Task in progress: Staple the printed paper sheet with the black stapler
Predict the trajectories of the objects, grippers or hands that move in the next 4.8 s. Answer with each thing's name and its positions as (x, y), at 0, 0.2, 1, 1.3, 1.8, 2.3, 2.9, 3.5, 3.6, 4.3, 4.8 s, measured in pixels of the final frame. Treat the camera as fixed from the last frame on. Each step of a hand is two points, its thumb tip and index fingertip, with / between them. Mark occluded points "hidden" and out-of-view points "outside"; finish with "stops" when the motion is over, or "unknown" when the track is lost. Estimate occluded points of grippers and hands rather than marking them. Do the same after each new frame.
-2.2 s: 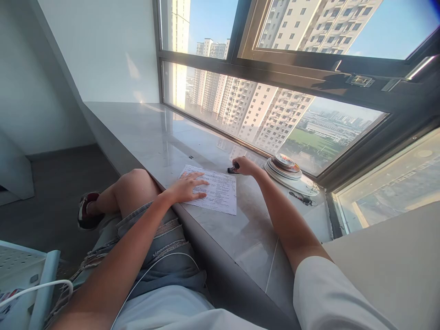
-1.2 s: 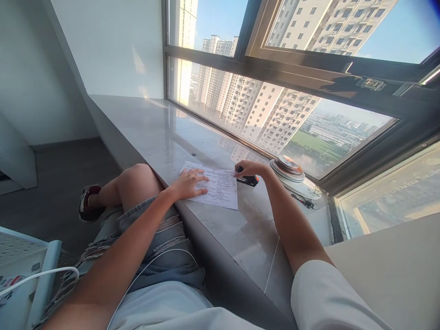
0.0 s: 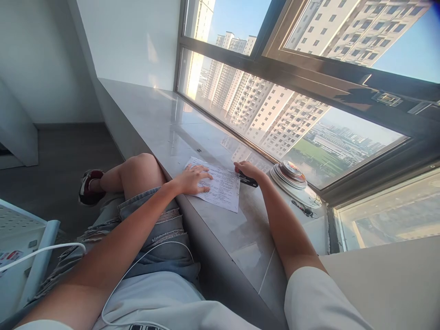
black stapler: (247, 180) (248, 180) (243, 179) (243, 180) (251, 174) (227, 166) (213, 174) (215, 176) (215, 175) (210, 169) (219, 171)
left hand: (209, 190)/(212, 180) (209, 190)/(212, 180) (209, 190)/(212, 180) (209, 190)/(212, 180) (208, 189)/(211, 179) (209, 186)/(208, 173) (196, 163)/(202, 161) (196, 159)/(200, 161) (196, 158)/(200, 161) (193, 158)/(198, 157) (200, 161)/(201, 162)
right hand: (234, 163)/(237, 174) (234, 163)/(237, 175) (231, 168)/(234, 175) (228, 164)/(233, 170) (246, 178)/(252, 178) (223, 168)/(227, 172) (211, 174)/(213, 175) (226, 173)/(221, 173) (226, 173)/(221, 173) (217, 176)/(207, 171) (218, 176)/(218, 169)

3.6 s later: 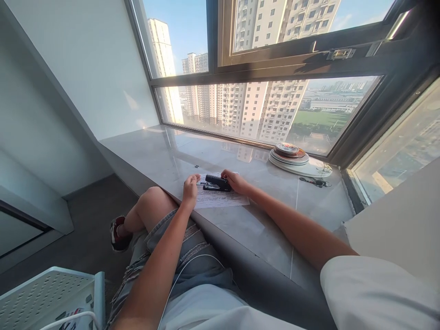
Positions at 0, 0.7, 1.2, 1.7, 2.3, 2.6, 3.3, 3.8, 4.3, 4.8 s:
small strip of staples: (197, 166) (197, 166) (197, 166) (197, 166) (197, 166) (197, 166) (197, 165) (194, 169) (190, 172) (195, 172)
small strip of staples: hidden hidden hidden hidden hidden (237, 173) (236, 165) stops
left hand: (195, 175)/(200, 176) (193, 176)/(197, 174) (200, 176)/(201, 176) (213, 183)/(212, 184) (212, 181)/(213, 180) (207, 178)/(206, 180) (197, 166)/(198, 168) (194, 171)/(197, 171) (191, 168)/(192, 170) (195, 175)/(198, 172)
right hand: (226, 178)/(222, 179) (218, 184)/(208, 182) (221, 183)/(218, 177) (213, 186)/(209, 178) (220, 176)/(215, 178) (239, 173)/(237, 174) (238, 171)/(236, 170) (236, 173)/(233, 175) (217, 184)/(213, 175) (215, 186)/(210, 178)

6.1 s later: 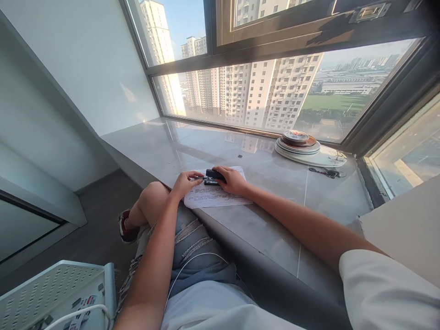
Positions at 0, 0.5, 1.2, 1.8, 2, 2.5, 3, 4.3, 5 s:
black stapler: (215, 177) (215, 177) (217, 175) (241, 173) (241, 172) (241, 172) (241, 172) (226, 171) (235, 156)
printed paper sheet: (217, 191) (217, 191) (217, 191) (240, 183) (239, 182) (222, 176) (200, 181) (225, 182) (232, 181)
small strip of staples: (240, 156) (240, 156) (240, 156) (240, 156) (240, 156) (218, 157) (199, 157) stops
left hand: (203, 180)/(203, 177) (203, 181)/(204, 178) (214, 186)/(211, 172) (181, 178)/(187, 176) (180, 180)/(187, 176) (177, 182)/(183, 177) (162, 183)/(168, 181) (201, 187)/(202, 177) (204, 193)/(216, 189)
right hand: (217, 180)/(211, 171) (217, 180)/(211, 171) (218, 178)/(212, 171) (241, 165)/(239, 170) (242, 158)/(243, 160) (223, 159)/(221, 155) (204, 163)/(201, 156) (227, 173)/(224, 167) (241, 157)/(237, 153)

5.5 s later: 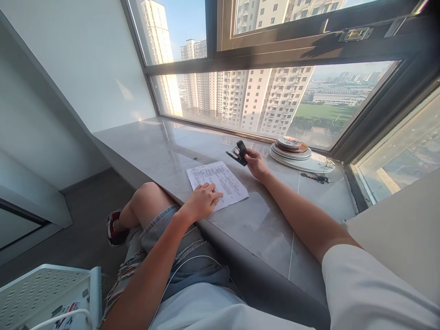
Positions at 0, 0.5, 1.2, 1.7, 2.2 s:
black stapler: (239, 154) (236, 158) (232, 168) (217, 173) (213, 174)
printed paper sheet: (217, 185) (198, 194) (196, 187) stops
left hand: (216, 198)/(223, 198) (217, 196)/(213, 186) (217, 188)/(212, 175) (217, 188)/(211, 175) (217, 188)/(209, 173)
right hand: (244, 155)/(239, 153) (240, 159)/(238, 156) (234, 168)/(230, 165) (213, 167)/(212, 172) (209, 171)/(208, 173)

